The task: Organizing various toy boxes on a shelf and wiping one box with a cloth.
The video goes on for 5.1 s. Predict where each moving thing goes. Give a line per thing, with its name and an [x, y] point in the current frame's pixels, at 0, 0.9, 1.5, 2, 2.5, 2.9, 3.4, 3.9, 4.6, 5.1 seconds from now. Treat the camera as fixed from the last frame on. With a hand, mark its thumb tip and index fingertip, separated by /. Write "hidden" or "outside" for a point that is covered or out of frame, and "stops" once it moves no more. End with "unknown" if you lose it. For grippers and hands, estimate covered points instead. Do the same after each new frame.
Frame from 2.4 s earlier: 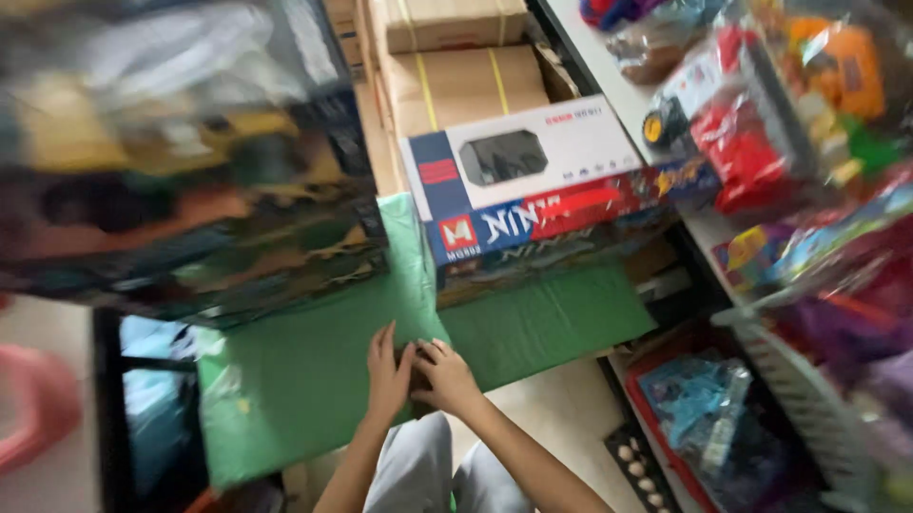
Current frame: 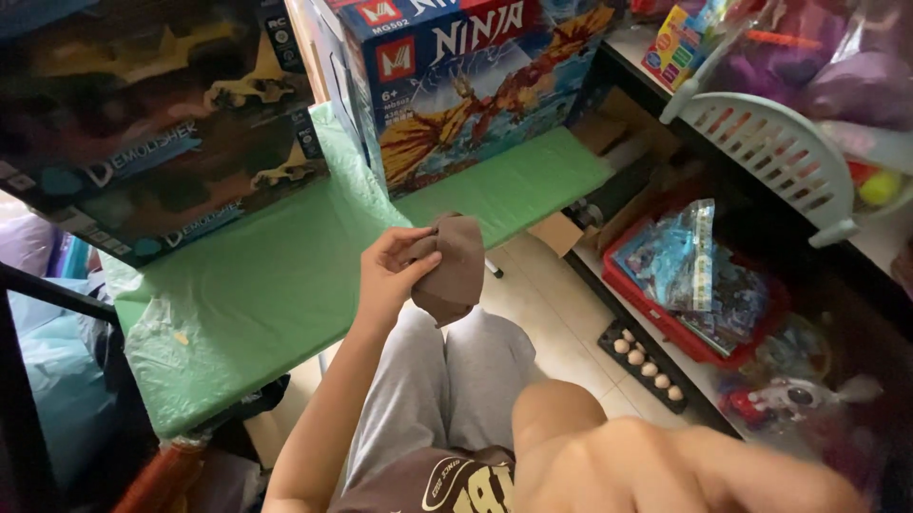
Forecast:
brown cloth: [449, 266] [455, 300] [455, 300] [455, 300] [427, 288] [410, 282] [445, 267] [600, 206] [633, 85] [681, 133]
Demolisher yellow toy truck box: [113, 139] [113, 139] [266, 21] [292, 148] [312, 263] [265, 279] [242, 344] stops
blue and red Ninja box: [478, 86] [478, 86] [478, 86] [478, 86] [478, 86] [478, 86] [525, 116] [528, 143] [559, 172] [582, 242]
left hand: [435, 257]/[429, 233] [237, 178]/[158, 161] [78, 112]/[22, 93] [121, 363]/[29, 330] [259, 370]/[224, 360] [271, 349]/[224, 350] [440, 133]/[379, 103] [471, 179]/[423, 168] [489, 224]/[442, 190] [456, 251]/[438, 193]

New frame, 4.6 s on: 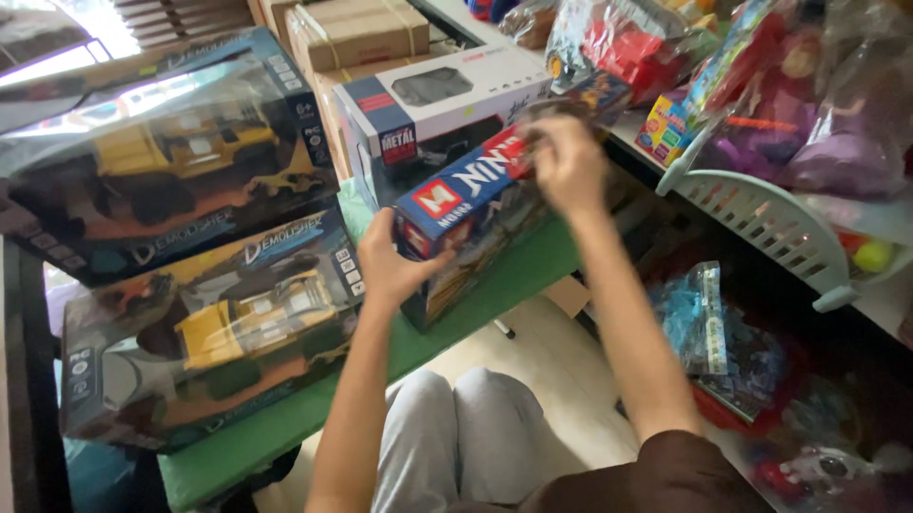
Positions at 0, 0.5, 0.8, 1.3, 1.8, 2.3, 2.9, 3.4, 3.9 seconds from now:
brown cloth: [553, 120] [604, 157] [606, 182] [658, 140] [528, 193] [492, 198] [521, 190] [541, 186] [473, 343]
blue and red Ninja box: [499, 200] [540, 265] [566, 252] [542, 258] [550, 230] [536, 245] [514, 251] [508, 257] [551, 261]
left hand: [449, 251]/[404, 224] [421, 278]/[401, 227] [421, 272]/[401, 216] [420, 273]/[397, 218] [420, 243]/[378, 176] [410, 230]/[382, 180] [388, 230]/[355, 186] [384, 238]/[353, 191] [402, 255]/[368, 194]
right hand: [541, 143]/[533, 129] [596, 161]/[600, 156] [534, 174]/[532, 164] [673, 106]/[671, 103] [498, 197]/[502, 177] [438, 223]/[434, 196] [479, 215]/[471, 191] [499, 211]/[489, 194] [473, 371]/[444, 377]

